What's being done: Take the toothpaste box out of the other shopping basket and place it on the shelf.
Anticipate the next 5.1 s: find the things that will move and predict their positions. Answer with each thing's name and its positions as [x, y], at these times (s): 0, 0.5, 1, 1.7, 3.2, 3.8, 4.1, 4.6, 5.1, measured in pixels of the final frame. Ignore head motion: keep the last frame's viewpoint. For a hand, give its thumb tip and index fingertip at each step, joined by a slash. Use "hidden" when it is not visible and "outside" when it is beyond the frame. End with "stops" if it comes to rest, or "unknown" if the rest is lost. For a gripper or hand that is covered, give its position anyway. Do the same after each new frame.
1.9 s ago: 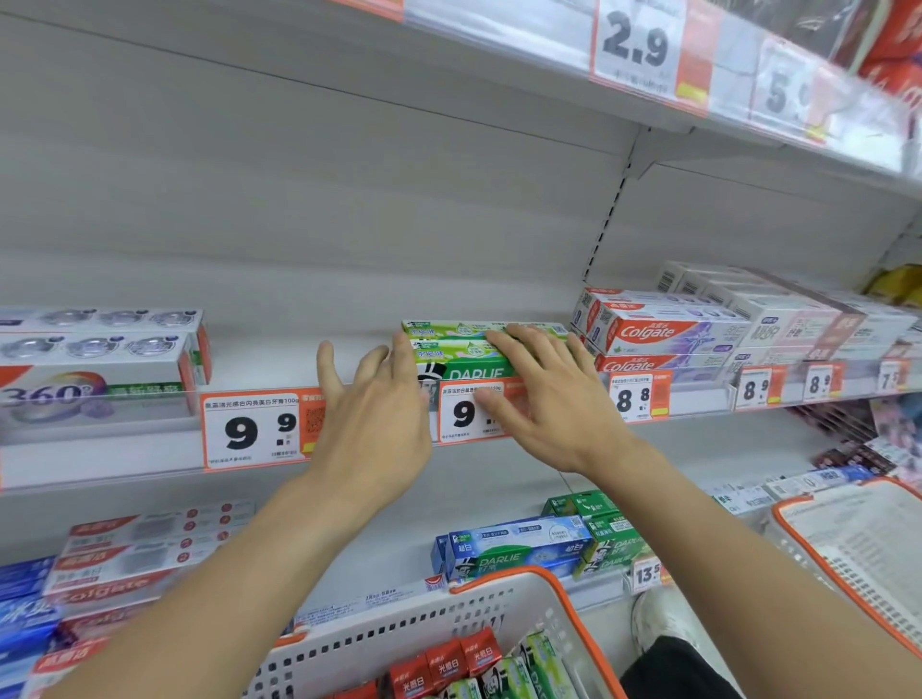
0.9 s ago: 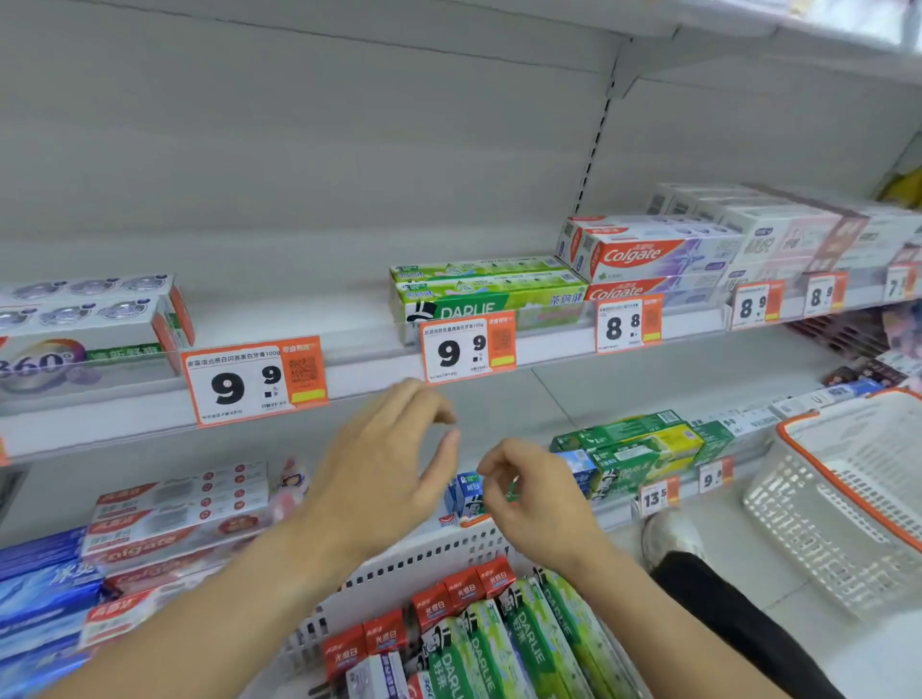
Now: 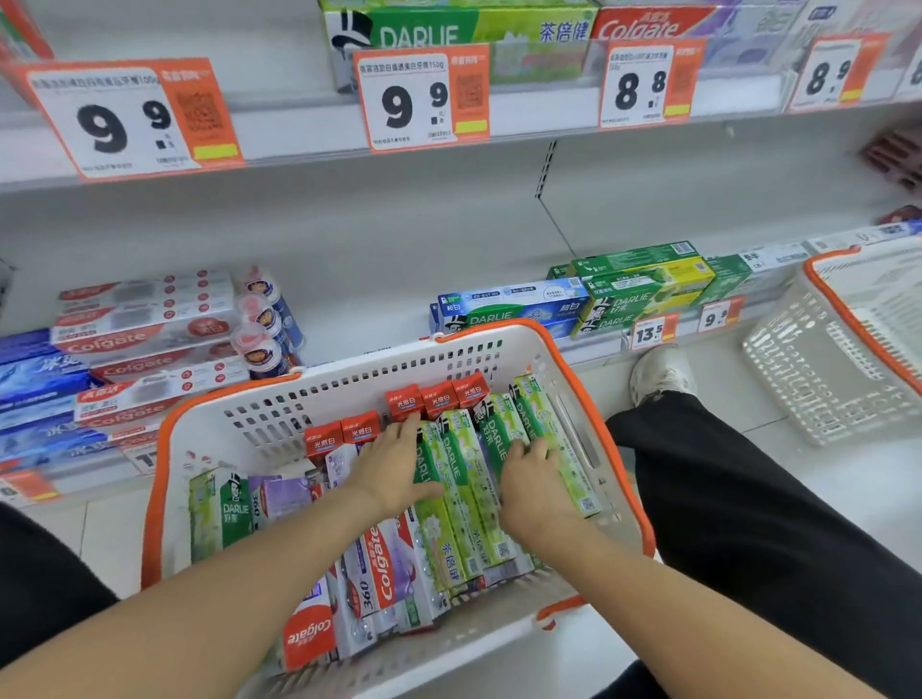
green Darlie toothpaste box: [436, 519] [448, 527] [466, 463] outside outside stops
green Darlie toothpaste box: [511, 454] [523, 485] [517, 420] outside outside outside outside stops
left hand: [450, 487]/[416, 406] [448, 505]/[422, 442] [440, 388]/[402, 375] outside/[253, 15] outside outside outside [376, 7]/outside [373, 5]/outside
right hand: [504, 503]/[524, 457] [518, 519]/[546, 470] [528, 456]/[518, 404] [425, 92]/[423, 37] outside [444, 25]/outside [430, 65]/outside [402, 53]/outside [397, 60]/outside

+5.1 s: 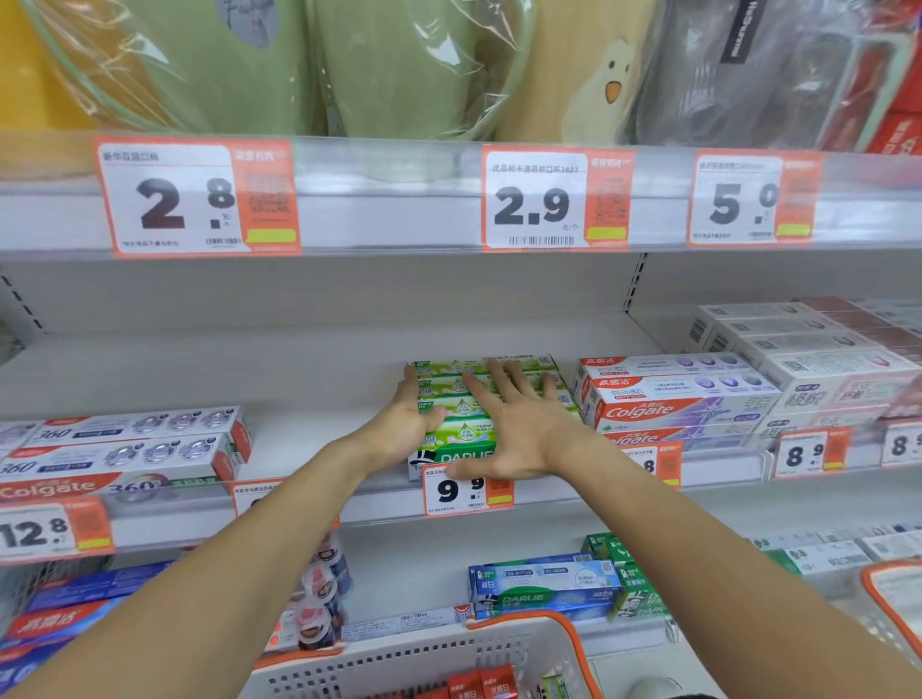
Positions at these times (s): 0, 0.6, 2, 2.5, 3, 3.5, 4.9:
green Darlie toothpaste box: hidden outside outside outside outside [381, 493] [428, 306]
green Darlie toothpaste box: hidden outside outside outside outside [459, 465] [430, 335]
left hand: [441, 410]/[410, 362] [423, 477]/[426, 464] outside outside outside/[484, 678] [423, 452]/[435, 446] [380, 369]/[334, 344]
right hand: [450, 466]/[467, 370] [476, 496]/[479, 477] outside outside outside/[476, 681] [474, 483]/[485, 427] [484, 337]/[469, 298]

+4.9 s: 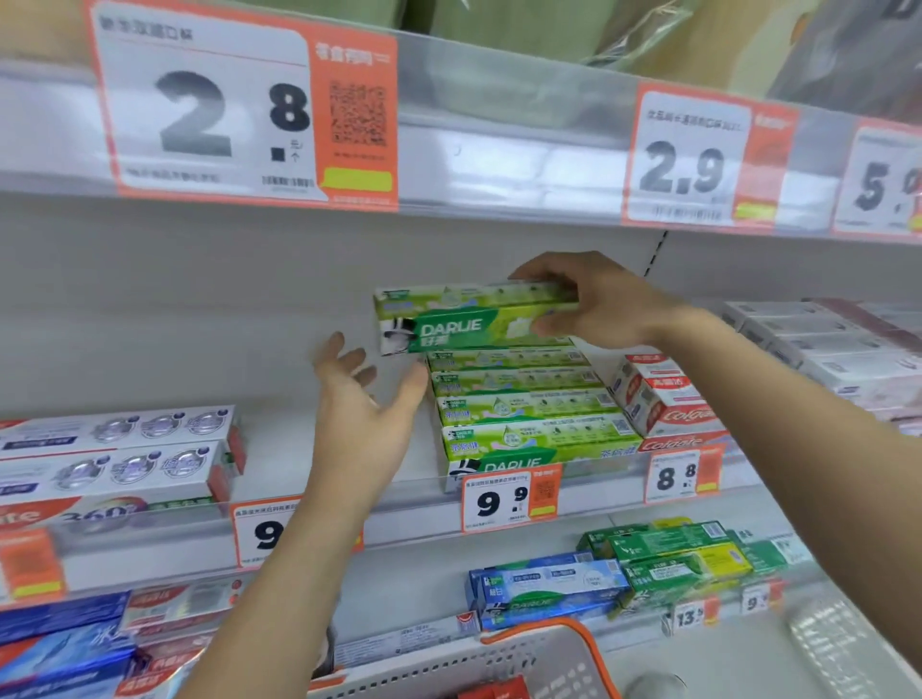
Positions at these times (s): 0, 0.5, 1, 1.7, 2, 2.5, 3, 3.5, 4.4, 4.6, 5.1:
green Darlie toothpaste box: [473, 291] [494, 305] [493, 308] [504, 304] stops
green Darlie toothpaste box: [478, 324] [497, 332] [495, 334] [498, 330] [506, 328] stops
left hand: [419, 364]/[356, 332] [443, 349]/[409, 324] [430, 345]/[435, 346] [440, 345]/[422, 336] [448, 401]/[443, 387] outside outside outside outside outside outside
right hand: [533, 328]/[514, 284] [539, 342]/[526, 310] [539, 338]/[527, 294] [541, 337]/[542, 277] [517, 438]/[520, 427] outside outside outside outside outside outside/[422, 594]

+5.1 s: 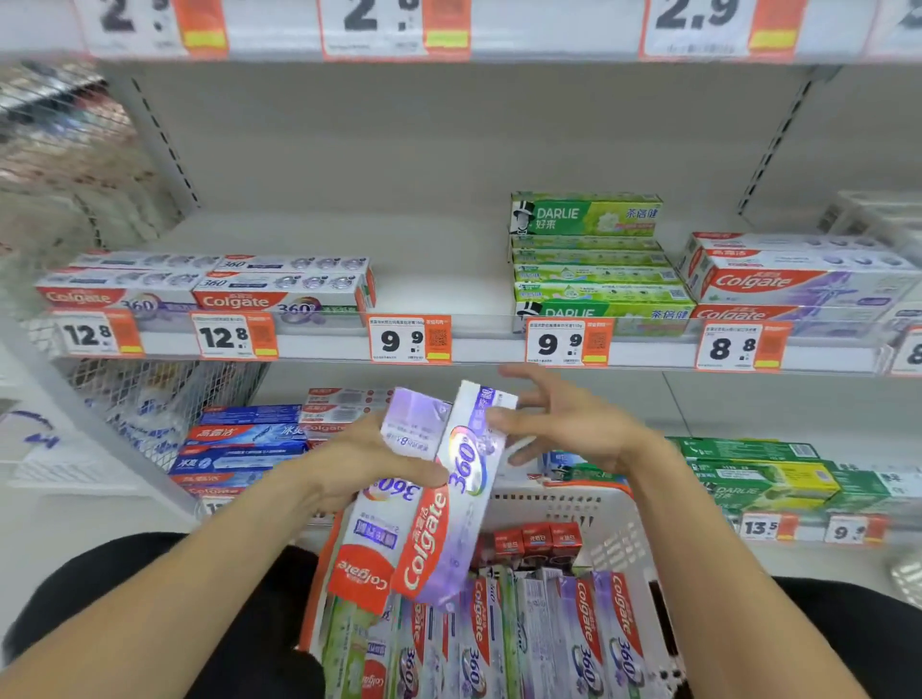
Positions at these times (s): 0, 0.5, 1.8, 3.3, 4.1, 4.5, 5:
purple Colgate 360 toothpaste box: [455, 493] [321, 222] hidden [150, 243] stops
purple Colgate 360 toothpaste box: [386, 502] [146, 318] [106, 254] [181, 155] [168, 227] [175, 231] [174, 232]
left hand: [447, 487]/[456, 449] [174, 251]/[169, 261] [71, 200]/[87, 219] [177, 226]/[159, 211] [184, 250]/[179, 231] stops
right hand: [487, 418]/[485, 382] [370, 202]/[386, 180] [177, 214]/[184, 217] [216, 173]/[228, 143] [211, 242]/[209, 228] stops

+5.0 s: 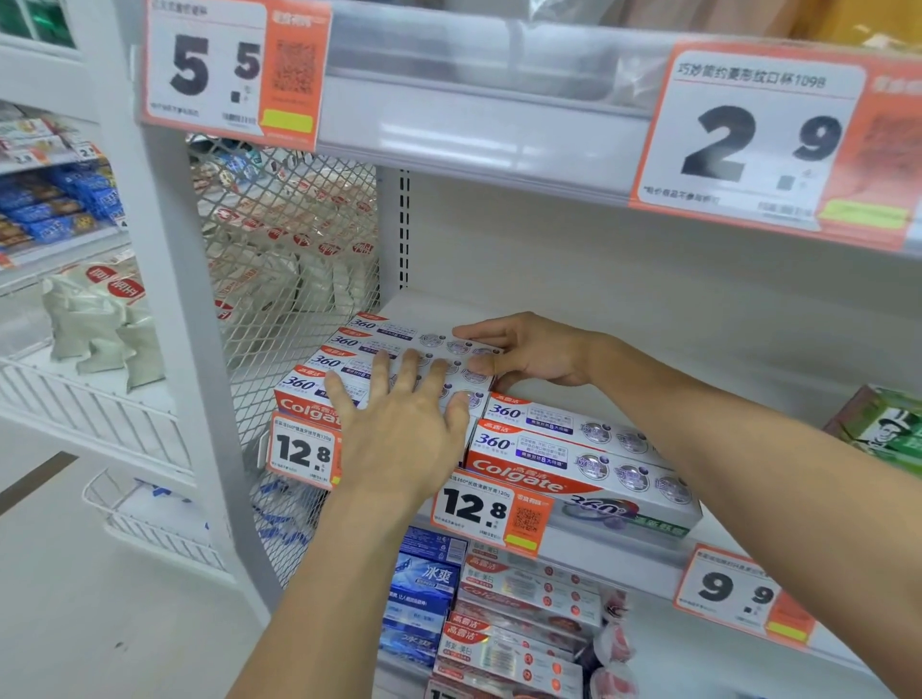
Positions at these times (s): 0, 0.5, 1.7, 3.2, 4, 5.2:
Colgate 360 toothpaste box with green stripe: hidden hidden outside outside [599, 393] [571, 399]
purple Colgate 360 toothpaste box: hidden hidden outside outside [648, 686] [655, 604]
left hand: [458, 383]/[443, 345] [456, 386]/[440, 356] outside outside [606, 540]/[568, 521] [603, 494]/[561, 474]
right hand: [471, 368]/[455, 338] [470, 356]/[473, 323] outside outside [611, 408]/[610, 369] [666, 419]/[669, 382]

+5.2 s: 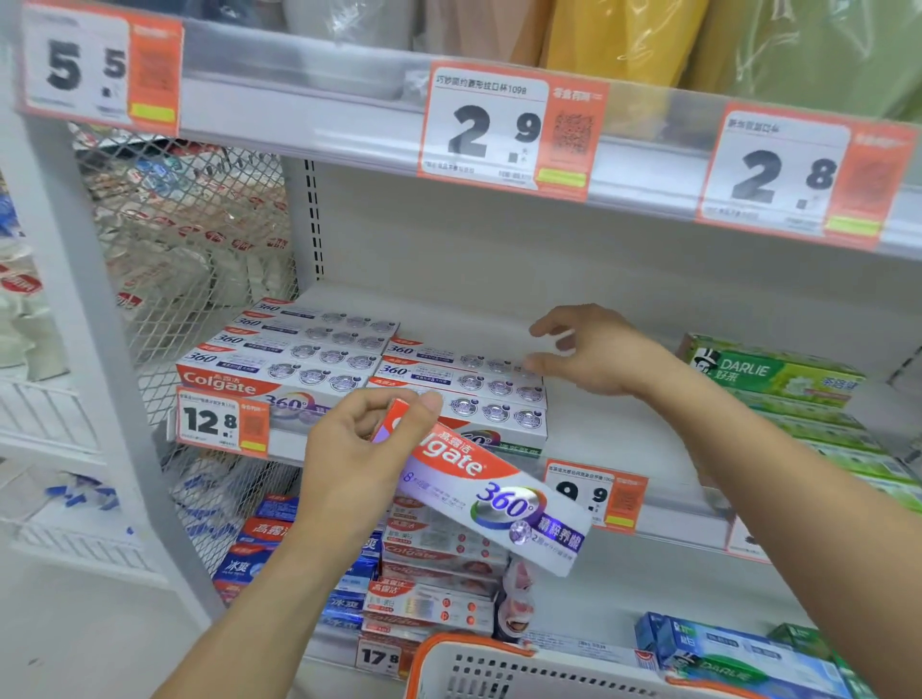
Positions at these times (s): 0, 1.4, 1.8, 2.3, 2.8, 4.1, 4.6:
purple Colgate 360 toothpaste box: [486, 486] [347, 296] [335, 302] [338, 301] [338, 301] hidden hidden
left hand: [437, 402]/[422, 402] [396, 413]/[379, 371] [395, 412]/[378, 374] [397, 414]/[378, 365] [552, 582]/[544, 590] outside [550, 682]/outside
right hand: [519, 361]/[528, 335] [383, 308]/[384, 286] [375, 318]/[373, 307] [374, 302]/[382, 278] outside outside outside

